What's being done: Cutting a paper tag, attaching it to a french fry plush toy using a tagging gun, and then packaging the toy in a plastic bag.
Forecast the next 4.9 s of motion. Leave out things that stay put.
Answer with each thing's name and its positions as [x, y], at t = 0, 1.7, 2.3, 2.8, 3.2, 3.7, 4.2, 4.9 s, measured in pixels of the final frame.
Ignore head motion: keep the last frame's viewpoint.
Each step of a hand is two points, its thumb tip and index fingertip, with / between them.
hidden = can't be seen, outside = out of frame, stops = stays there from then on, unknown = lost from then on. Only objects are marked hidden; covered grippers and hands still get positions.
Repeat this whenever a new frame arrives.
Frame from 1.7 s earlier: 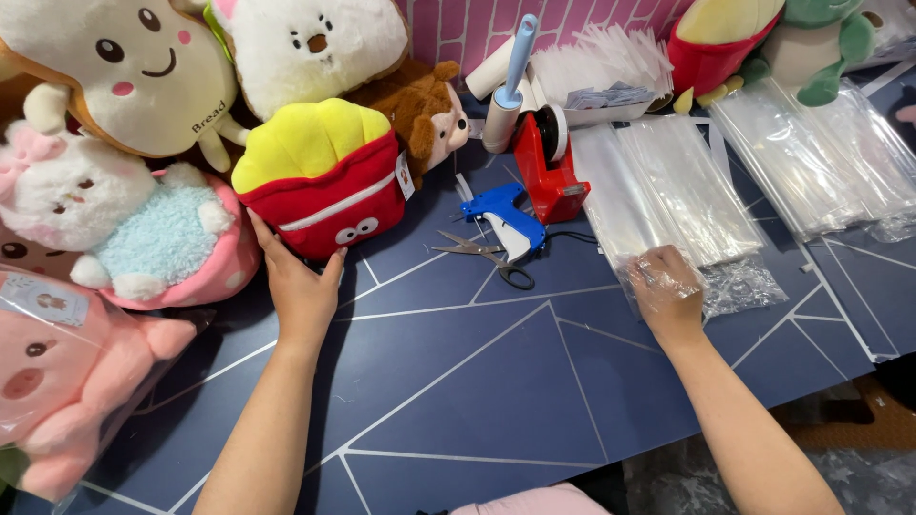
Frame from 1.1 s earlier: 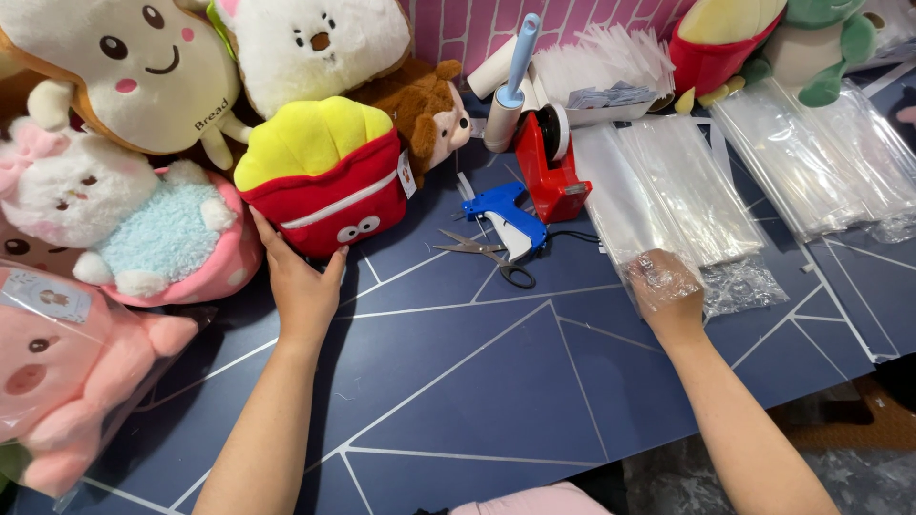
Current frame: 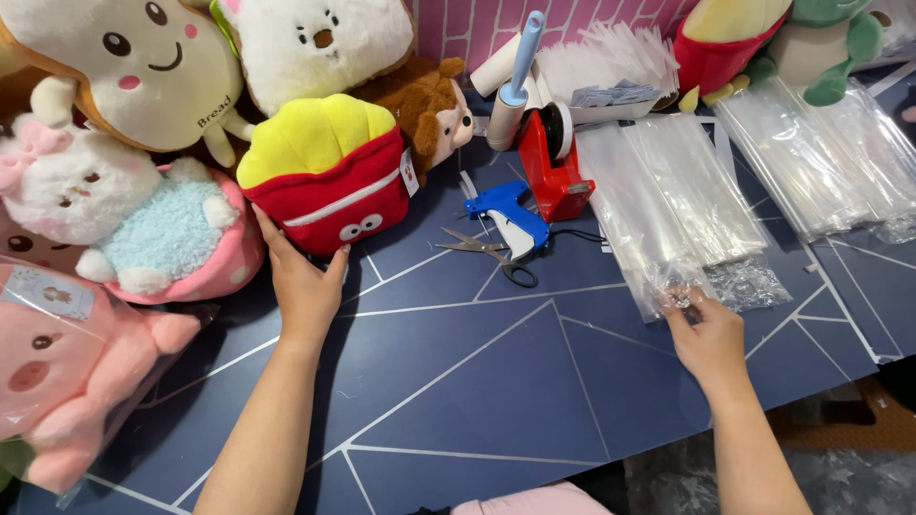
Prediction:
clear plastic bag: [640, 222] [671, 397] [462, 343] [439, 350] [413, 376] [409, 367] stops
blue and white tagging gun: [510, 217] [510, 217] [510, 217] [510, 217] [510, 217] [501, 219] [498, 185] [490, 180]
black-handled scissors: [491, 253] [491, 253] [491, 253] [491, 253] [491, 253] [491, 253] [481, 232] [487, 235]
left hand: [344, 245]/[247, 202] [340, 252]/[244, 209] [359, 321]/[355, 292] [396, 362]/[397, 347] [316, 318]/[317, 310] [304, 319]/[304, 308] stops
right hand: [670, 304]/[670, 296] [811, 199]/[797, 236] [473, 222]/[475, 239] [466, 244]/[459, 257] [473, 281]/[470, 296] [500, 287]/[483, 265] [478, 264]/[478, 226] [508, 293]/[512, 253]

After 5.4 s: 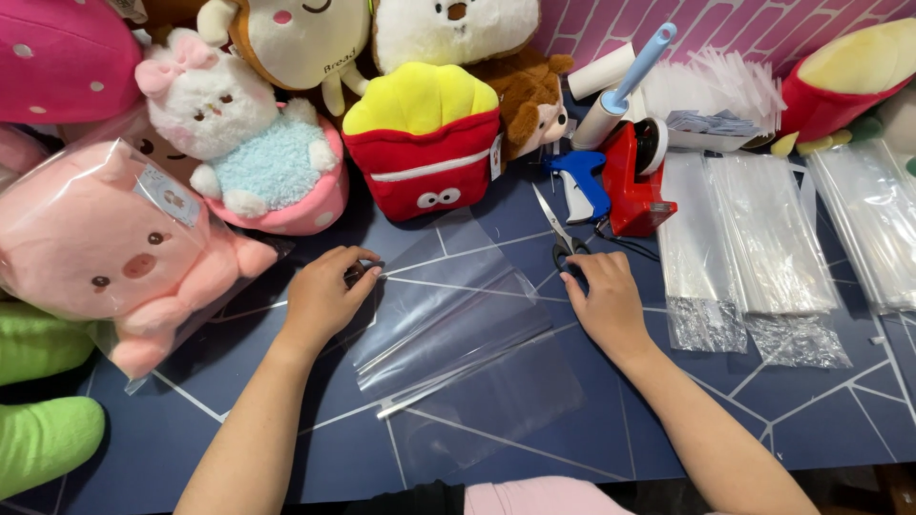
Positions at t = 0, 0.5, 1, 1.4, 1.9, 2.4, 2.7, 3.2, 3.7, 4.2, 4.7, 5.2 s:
red and yellow french fry plush: [424, 140] [424, 140] [424, 140] [424, 140] [424, 140] [424, 140] [424, 140] [424, 140] [424, 140] [424, 140] [424, 140] [426, 159]
clear plastic bag: [461, 340] [459, 340] [473, 365] [454, 362] [458, 358] [474, 350] [476, 351] [481, 352] [464, 345] [463, 326] [472, 321] [479, 326]
black-handled scissors: [561, 233] [557, 226] [555, 204] [555, 204] [555, 204] [555, 204] [555, 204] [555, 204] [555, 204] hidden hidden hidden
left hand: [375, 271]/[375, 261] [379, 278]/[380, 273] [426, 279]/[428, 279] [413, 265]/[416, 257] [428, 277]/[428, 270] [425, 283]/[410, 294] [411, 268]/[398, 290] [414, 284]/[411, 297] [394, 263]/[392, 272] [371, 229]/[375, 238] [376, 217]/[384, 221] [381, 229]/[385, 232]
right hand: [565, 275]/[570, 261] [535, 259]/[545, 249] [509, 278]/[505, 275] [496, 259]/[499, 266] [498, 259]/[502, 267] [517, 253]/[518, 255] [515, 258]/[518, 260] [519, 258]/[516, 258] [541, 240]/[549, 261] [541, 201]/[540, 212] [516, 178]/[519, 185] [521, 175]/[525, 188]

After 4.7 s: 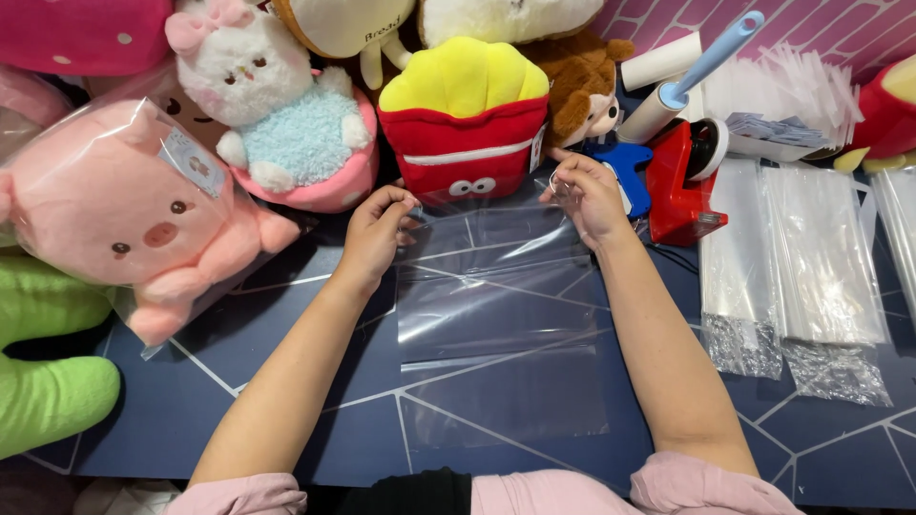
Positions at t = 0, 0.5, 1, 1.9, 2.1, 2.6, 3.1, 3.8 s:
red and yellow french fry plush: [464, 123] [468, 143] [470, 165] [471, 162] [469, 163] [469, 166] [472, 155] [467, 160]
clear plastic bag: [498, 318] [504, 324] [504, 336] [494, 305] [494, 305] [502, 294] [495, 265] [492, 259]
left hand: [408, 201]/[415, 205] [412, 214]/[416, 217] [412, 218]/[416, 218] [401, 197]/[408, 200] [401, 198]/[408, 201] [410, 194]/[415, 200] [401, 182]/[407, 183] [407, 175]/[404, 180]
right hand: [559, 171]/[561, 179] [566, 169]/[569, 183] [575, 181]/[574, 196] [567, 166]/[563, 175] [570, 168]/[565, 175] [565, 157]/[563, 169] [561, 146]/[560, 155] [542, 149]/[540, 154]

